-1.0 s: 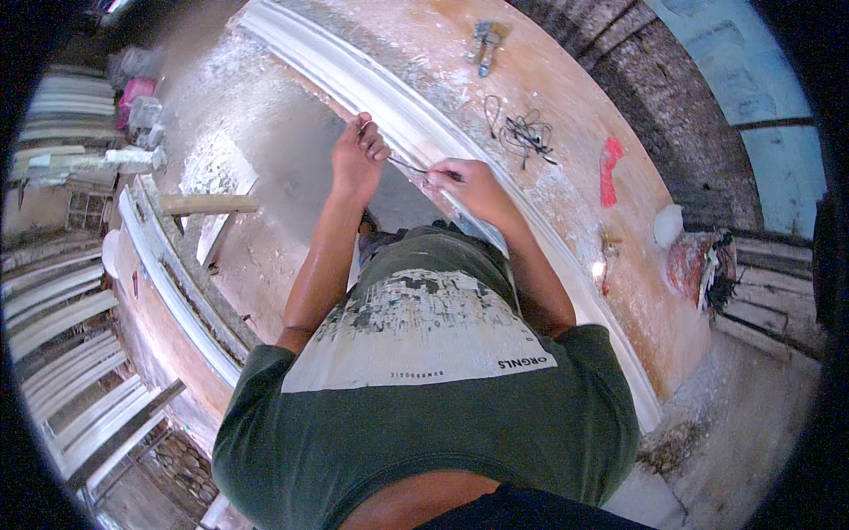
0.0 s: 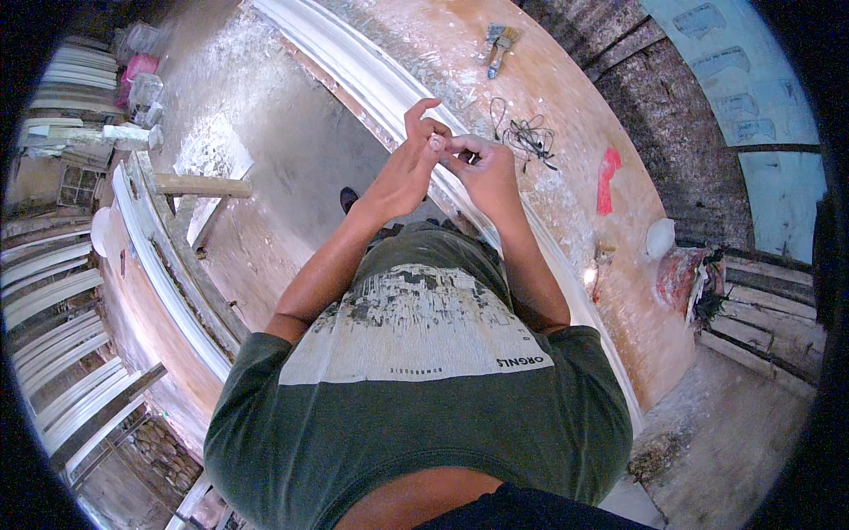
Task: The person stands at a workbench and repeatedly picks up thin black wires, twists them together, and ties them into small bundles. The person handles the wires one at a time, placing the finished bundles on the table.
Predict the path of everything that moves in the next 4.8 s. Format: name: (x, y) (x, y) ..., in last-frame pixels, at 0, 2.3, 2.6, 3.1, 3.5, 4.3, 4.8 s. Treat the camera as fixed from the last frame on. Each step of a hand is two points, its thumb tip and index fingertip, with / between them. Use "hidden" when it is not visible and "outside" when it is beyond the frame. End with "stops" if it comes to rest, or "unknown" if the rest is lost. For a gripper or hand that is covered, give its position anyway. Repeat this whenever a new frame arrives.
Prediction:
single black wire loop: (454, 151) (454, 151) (461, 144) (440, 153) (410, 172) (466, 129) (448, 143)
left hand: (440, 135)/(444, 128) (449, 154)/(450, 157) (453, 154)/(450, 148) (447, 154)/(450, 142) (415, 116)/(408, 110) (452, 136)/(453, 134) (439, 136)/(441, 132)
right hand: (440, 154)/(445, 140) (457, 164)/(461, 150) (467, 154)/(473, 150) (459, 150)/(456, 146) (426, 188)/(427, 189) (479, 143)/(472, 132) (474, 167)/(458, 153)

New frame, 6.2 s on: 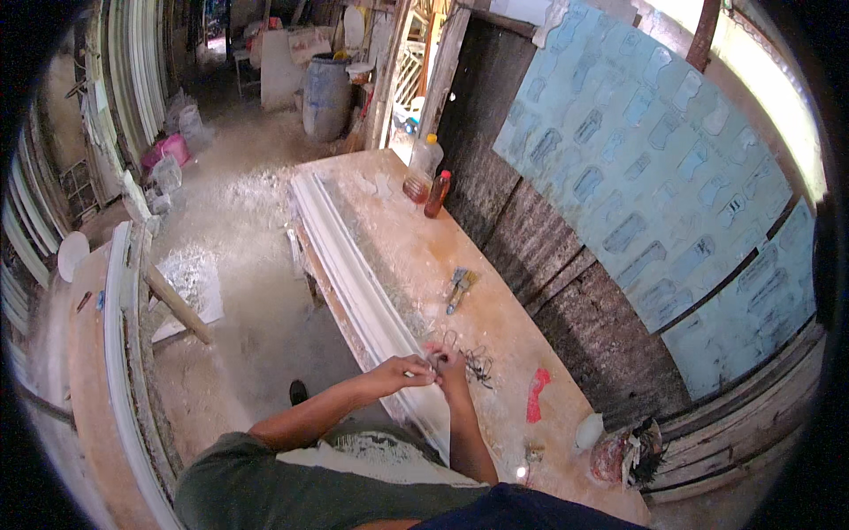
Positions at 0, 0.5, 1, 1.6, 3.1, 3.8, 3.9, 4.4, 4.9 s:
single black wire loop: (430, 367) (427, 350) (370, 374) (392, 333) (393, 358) (399, 353) (392, 349) hidden hidden
left hand: (431, 383)/(436, 383) (422, 358)/(424, 367) (362, 321)/(349, 350) (374, 327)/(380, 332) (373, 333)/(382, 347) (388, 341)/(391, 356) (383, 336)/(388, 352) (392, 350)/(400, 361) (396, 342)/(403, 354)
right hand: (430, 361)/(428, 349) (435, 352)/(431, 347) (385, 400)/(387, 397) (454, 363)/(456, 363) (467, 376)/(471, 376) (438, 366)/(438, 367) (458, 367)/(463, 370) (470, 381)/(471, 381) (459, 366)/(460, 364)

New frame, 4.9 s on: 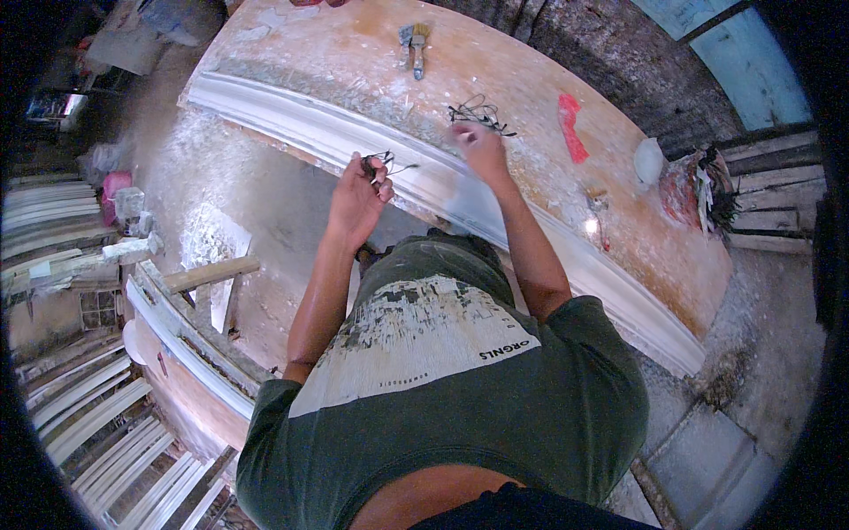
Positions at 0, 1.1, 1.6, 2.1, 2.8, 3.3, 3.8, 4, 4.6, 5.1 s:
bunch of thin black wires: (478, 115) (486, 126) (482, 125) (482, 125) (483, 118) (487, 121) (444, 120) (441, 121) (437, 129) (448, 129)
left hand: (361, 158)/(376, 166) (367, 163)/(379, 165) (402, 162)/(403, 162) (396, 168)/(403, 169) (373, 164)/(383, 172) (375, 163)/(384, 166) (424, 135)/(421, 130) (447, 135)/(444, 133) (443, 151)/(440, 140) (421, 142)/(424, 144)
right hand: (460, 133)/(462, 130) (495, 117)/(497, 113) (423, 158)/(419, 152) (404, 172)/(398, 157) (483, 130)/(492, 126) (485, 122)/(490, 122) (451, 126)/(455, 125) (449, 127)/(453, 126) (447, 128)/(451, 128) (461, 122)/(462, 122)

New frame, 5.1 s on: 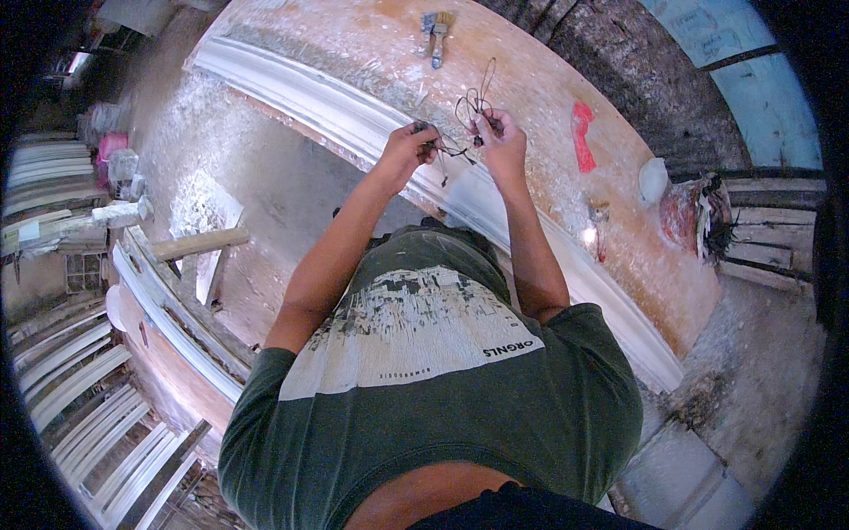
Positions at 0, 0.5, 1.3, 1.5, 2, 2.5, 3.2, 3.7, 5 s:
bunch of thin black wires: (464, 123) (441, 136) (444, 137) (442, 140) (441, 146) (437, 148) (428, 130) (439, 139) (325, 169)
left hand: (434, 132)/(436, 135) (421, 121)/(433, 126) (423, 129)/(431, 130) (423, 129)/(433, 132) (422, 131)/(429, 140) (409, 121)/(421, 132) (381, 110)/(389, 116) (424, 129)/(429, 132) (344, 173)/(348, 177)
right hand: (477, 118)/(478, 117) (448, 143)/(451, 139) (456, 149)/(460, 143) (454, 153)/(457, 147) (453, 158)/(457, 151) (454, 162)/(457, 155) (470, 159)/(472, 159) (454, 132)/(458, 130) (342, 187)/(335, 136)

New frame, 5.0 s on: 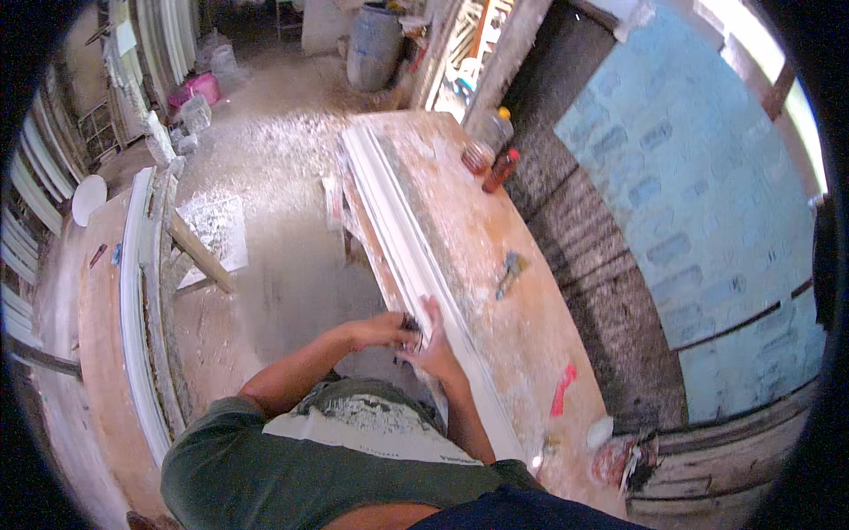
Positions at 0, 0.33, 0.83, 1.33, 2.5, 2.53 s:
bunch of thin black wires: (411, 327) (338, 287) (207, 298) (231, 468) outside outside
left hand: (417, 338)/(415, 342) (337, 300)/(343, 298) (199, 305)/(203, 300) (237, 487)/(237, 475) outside outside
right hand: (402, 345)/(424, 306) (342, 296)/(335, 285) (225, 297)/(237, 296) (222, 450)/(231, 438) outside outside

